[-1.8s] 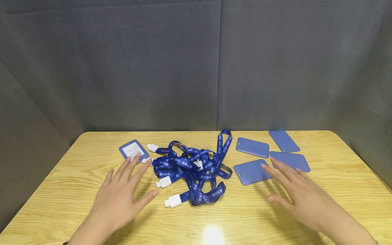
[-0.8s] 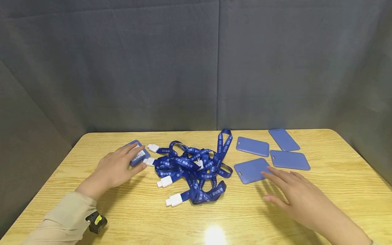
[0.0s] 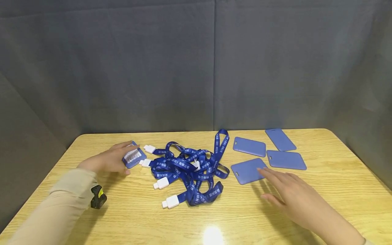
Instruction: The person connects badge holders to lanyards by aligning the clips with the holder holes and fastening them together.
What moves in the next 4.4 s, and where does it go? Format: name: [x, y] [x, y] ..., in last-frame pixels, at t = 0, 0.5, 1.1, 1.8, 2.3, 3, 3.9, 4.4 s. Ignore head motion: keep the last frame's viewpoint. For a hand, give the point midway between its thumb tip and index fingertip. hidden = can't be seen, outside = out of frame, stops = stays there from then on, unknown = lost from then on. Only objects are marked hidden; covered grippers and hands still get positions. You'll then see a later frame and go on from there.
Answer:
blue badge holder: [133, 156] [131, 157] [130, 157] [132, 148] [136, 140] [135, 136] [133, 140] [131, 140]
left hand: [139, 157] [138, 157] [137, 153] [132, 149] [136, 139] [139, 131] [137, 133] [134, 133]
right hand: [257, 179] [256, 179] [255, 181] [255, 184] [236, 174] [191, 148] [175, 162] [169, 182]

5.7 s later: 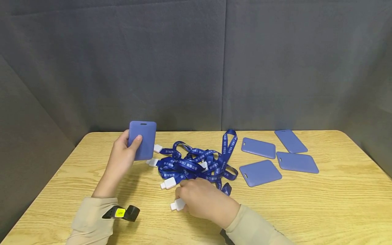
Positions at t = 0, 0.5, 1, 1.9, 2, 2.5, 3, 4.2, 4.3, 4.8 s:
blue badge holder: [142, 140] [145, 142] [149, 144] [152, 146] [153, 146] [154, 147] [156, 146] [171, 154] [172, 153] [176, 156]
blue lanyard with white clip: [181, 203] [181, 187] [191, 173] [215, 144] [221, 143] [252, 137] [261, 143] [244, 150] [242, 150] [235, 149]
left hand: [144, 133] [146, 134] [150, 134] [153, 137] [154, 137] [155, 137] [156, 137] [173, 145] [173, 145] [177, 146]
right hand: [183, 201] [182, 185] [183, 171] [223, 122] [233, 115] [278, 97] [291, 96] [236, 119] [231, 122] [220, 129]

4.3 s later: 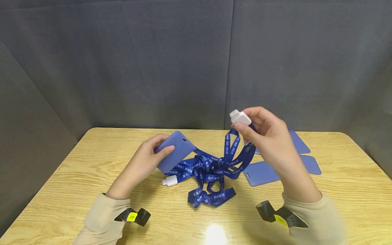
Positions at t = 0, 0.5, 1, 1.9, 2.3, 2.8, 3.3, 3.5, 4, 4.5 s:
blue badge holder: [175, 151] [178, 154] [179, 155] [181, 156] [181, 158] stops
blue lanyard with white clip: [248, 150] [241, 149] [234, 145] [222, 148] [220, 151] [219, 154] [217, 155] stops
left hand: [176, 143] [180, 144] [182, 145] [184, 146] [186, 148] [187, 152] stops
right hand: [236, 121] [224, 129] [217, 135] [208, 146] [205, 149] [205, 153] [203, 153] stops

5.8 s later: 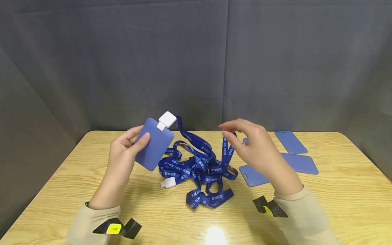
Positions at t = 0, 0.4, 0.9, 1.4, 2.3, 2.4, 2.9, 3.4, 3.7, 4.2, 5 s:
blue badge holder: [153, 144] [129, 134] [98, 126] [61, 125] [109, 146] [110, 148] [121, 156] [112, 142] [120, 148] [122, 156] [124, 156]
blue lanyard with white clip: [195, 140] [175, 132] [152, 129] [100, 131] [126, 146] [127, 146] [124, 135] [121, 150] [120, 143] [121, 140] [123, 139]
left hand: [153, 131] [129, 121] [96, 114] [60, 115] [108, 136] [110, 139] [120, 148] [112, 142] [120, 154] [130, 158] [138, 150]
right hand: [222, 131] [219, 132] [218, 134] [216, 136] [213, 139] [213, 140] [212, 141] [212, 142] [211, 143] [210, 144] [215, 140]

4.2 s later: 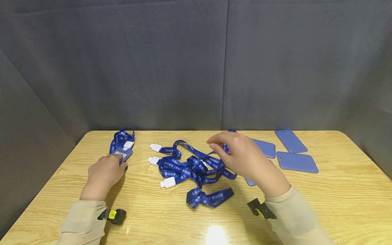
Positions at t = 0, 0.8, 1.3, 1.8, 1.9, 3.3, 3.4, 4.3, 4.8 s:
blue badge holder: [122, 156] [124, 156] [113, 161] stops
blue badge holder: [251, 180] [251, 180] [251, 180] [251, 180] [251, 180] [259, 167] [257, 164] [246, 136] [246, 127]
left hand: [130, 158] [138, 150] [141, 151] stops
right hand: [209, 143] [214, 140] [233, 134] [252, 136] [254, 142] [252, 163] [251, 160] [244, 135] [245, 127]

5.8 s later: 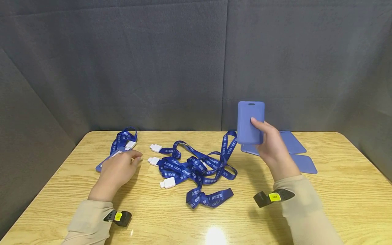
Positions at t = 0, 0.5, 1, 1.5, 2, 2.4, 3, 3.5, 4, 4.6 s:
blue badge holder: [251, 122] [255, 122] [258, 123] [258, 145] [252, 167] [254, 173] [257, 174] [260, 172] [260, 164] [259, 155]
left hand: [145, 155] [145, 156] [145, 156] [146, 155] [145, 155] [147, 156] [148, 156] [148, 156] [154, 154] [154, 147]
right hand: [248, 118] [253, 116] [253, 119] [255, 144] [250, 168] [249, 173] [252, 171] [254, 170] [254, 162] [255, 153]

